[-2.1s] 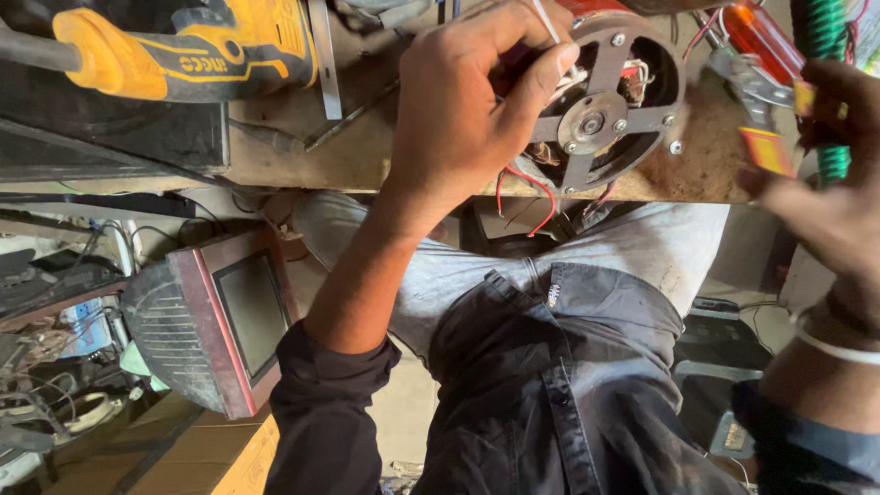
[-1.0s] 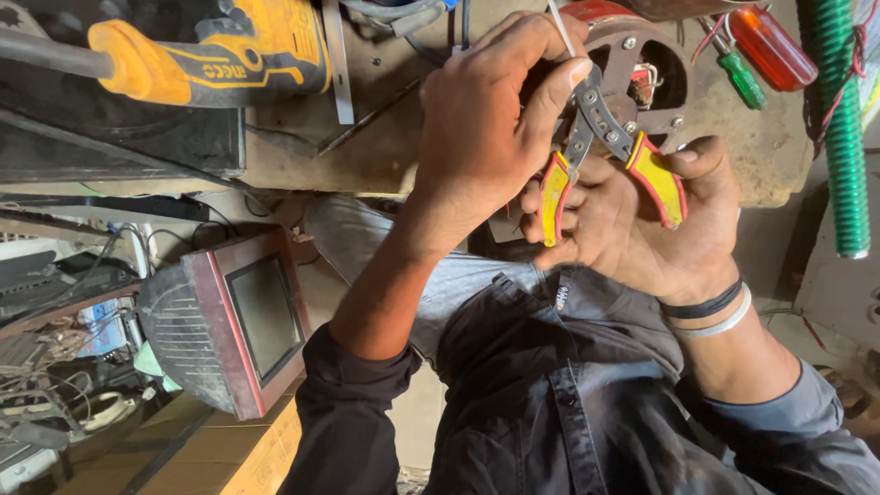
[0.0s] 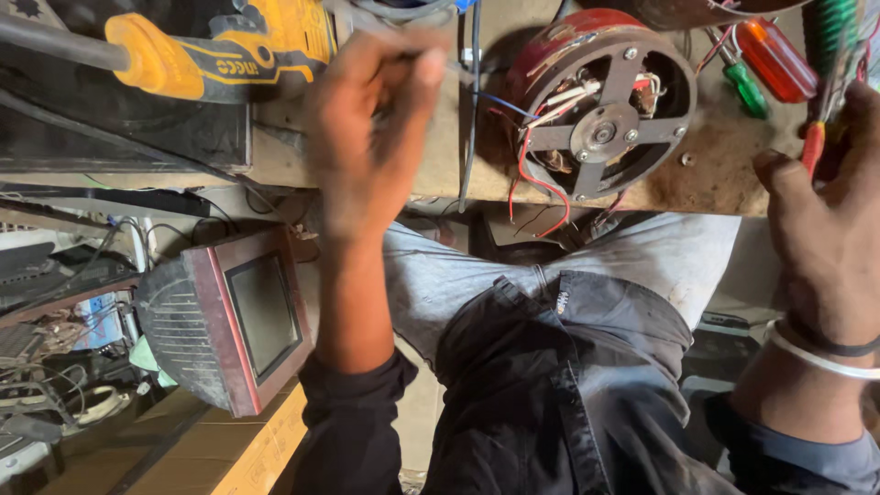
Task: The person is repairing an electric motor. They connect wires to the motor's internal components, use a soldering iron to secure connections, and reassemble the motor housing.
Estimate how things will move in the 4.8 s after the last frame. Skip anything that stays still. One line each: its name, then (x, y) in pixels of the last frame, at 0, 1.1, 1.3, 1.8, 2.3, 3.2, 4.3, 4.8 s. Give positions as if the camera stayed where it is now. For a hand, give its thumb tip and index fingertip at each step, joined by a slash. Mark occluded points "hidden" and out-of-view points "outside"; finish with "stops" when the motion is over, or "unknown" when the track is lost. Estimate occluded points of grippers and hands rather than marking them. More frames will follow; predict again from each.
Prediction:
yellow and red wire stripper pliers: (822, 117) (755, 109) stops
red electric motor: (600, 110) (600, 110) (585, 100) (588, 94) (587, 94) (592, 93) (585, 94) (604, 100)
thin white plastic strip: (369, 23) (373, 144) stops
left hand: (435, 73)/(424, 77) (505, 140)/(485, 101) (515, 138)/(506, 120) (512, 133)/(503, 124) (519, 136)/(513, 125) (522, 146)/(524, 128) (522, 139)/(514, 124) (507, 142)/(479, 107)
right hand: (766, 169)/(802, 111) (580, 154)/(577, 134) (571, 135)/(562, 113) (579, 118)/(583, 105) (566, 123)/(572, 108) (563, 123)/(567, 112) (551, 123)/(553, 112) (611, 114)/(620, 103)

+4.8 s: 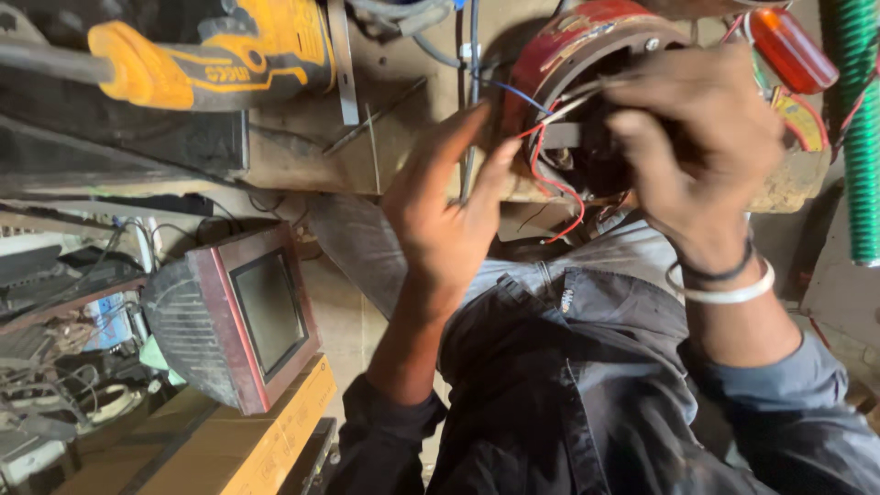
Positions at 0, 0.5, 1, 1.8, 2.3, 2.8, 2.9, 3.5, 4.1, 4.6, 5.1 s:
red electric motor: (598, 94) (598, 94) (598, 94) (516, 76) (513, 81) (607, 74) (614, 65) (627, 59) (663, 33) (629, 24) (620, 27)
brown metal motor housing: outside outside outside outside outside outside outside outside (838, 107) (824, 85) (855, 72)
blue wire: (520, 94) (520, 94) (520, 94) (520, 94) (398, 25) (641, 180) (716, 150) (760, 58) (830, 63) (813, 60) (822, 53)
left hand: (505, 147)/(476, 112) (521, 190)/(517, 166) (488, 185)/(489, 171) (532, 118)/(517, 73) (398, 71)/(390, 40) (617, 192)/(646, 169) (666, 161)/(705, 131) (705, 94)/(728, 57) (745, 84)/(781, 55) (724, 74)/(754, 51) (731, 54)/(750, 46)
right hand: (613, 116)/(622, 105) (588, 230)/(608, 205) (621, 233)/(615, 223) (681, 191)/(681, 181) (548, 195)/(559, 123) (630, 175)/(656, 144) (650, 157)/(686, 120) (789, 22)/outside (814, 211)/(862, 183) (816, 186)/(864, 160) (812, 177)/outside

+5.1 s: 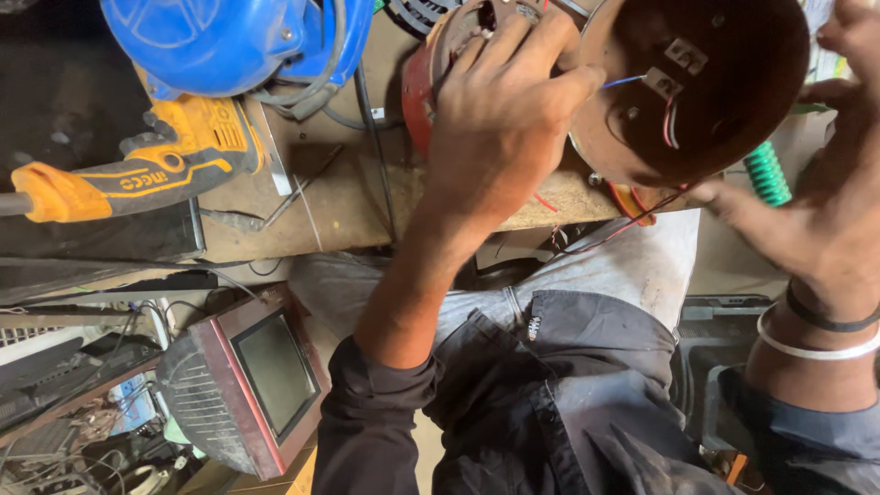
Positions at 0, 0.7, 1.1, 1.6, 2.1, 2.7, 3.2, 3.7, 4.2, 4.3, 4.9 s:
red electric motor: (474, 80) (488, 102) (486, 89) (410, 161) (431, 170) (456, 174) (493, 168) (496, 157) (506, 168) (499, 166) (503, 162)
brown metal motor housing: (687, 80) (681, 86) (674, 85) (563, 121) (538, 85) (537, 89) (554, 80) (538, 51) stops
blue wire: (622, 81) (500, 117) (500, 117) (500, 117) (500, 117) (500, 117) (500, 117) (500, 117) (500, 117) (500, 117) hidden
left hand: (574, 84)/(589, 75) (461, 55)/(426, 13) (457, 93)/(451, 69) (472, 189)/(376, 160) (513, 199)/(392, 179) (539, 210)/(428, 196) (577, 195)/(488, 186) (576, 187)/(515, 166) (515, 134)/(469, 128) (526, 92)/(496, 84) (577, 23)/(569, 10)
right hand: (698, 172)/(815, 56) (685, 171)/(793, 47) (672, 186)/(808, 67) (623, 179)/(675, 38) (627, 65)/(643, 9) (627, 85)/(665, 31) (656, 89)/(697, 26) (588, 114)/(578, 91) (541, 162)/(555, 109) (541, 160)/(552, 109) (566, 152)/(573, 107)

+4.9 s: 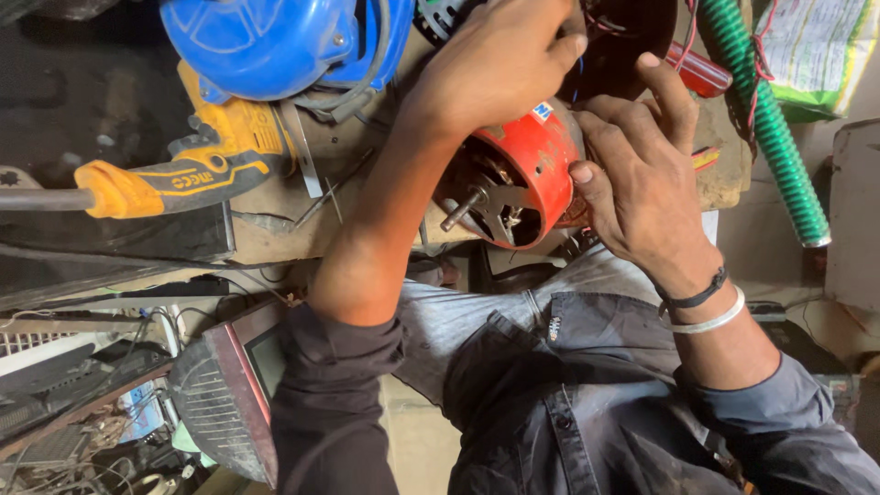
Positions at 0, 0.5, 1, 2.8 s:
brown metal motor housing: (612, 41) (630, 46) (606, 48) (612, 59)
left hand: (584, 39)/(576, 28) (597, 79)/(597, 55) (579, 74)/(590, 44) (597, 54)/(590, 58)
right hand: (574, 160)/(580, 118) (575, 160)/(580, 118) (655, 88)/(649, 53) (608, 112)/(682, 42)

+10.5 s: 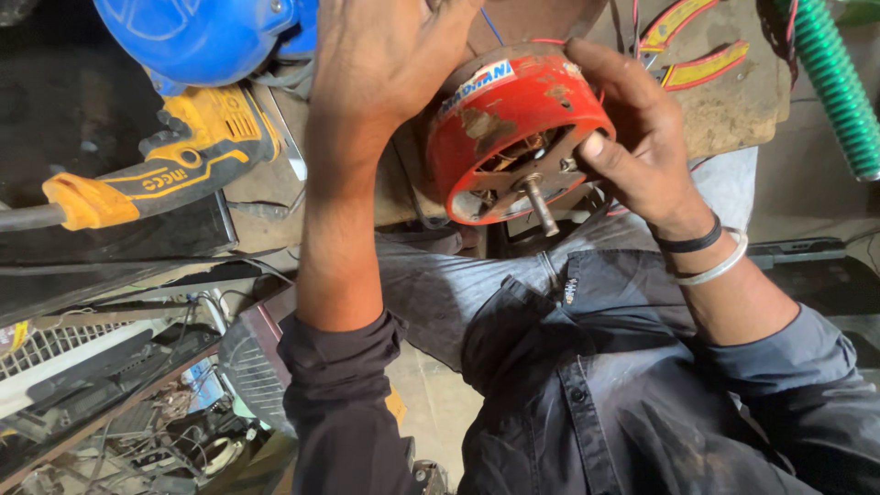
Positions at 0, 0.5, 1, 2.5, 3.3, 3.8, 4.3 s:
red electric motor: (520, 132) (544, 139) (576, 116) (562, 103) (546, 117) (555, 116) (543, 117)
blue wire: (492, 28) (492, 28) hidden hidden hidden (494, 12) outside
right hand: (583, 147)/(584, 56) (607, 124)/(627, 28) (641, 87)/(698, 13) (600, 38)/(611, 51) (628, 28)/outside (589, 7)/outside outside/(566, 18)

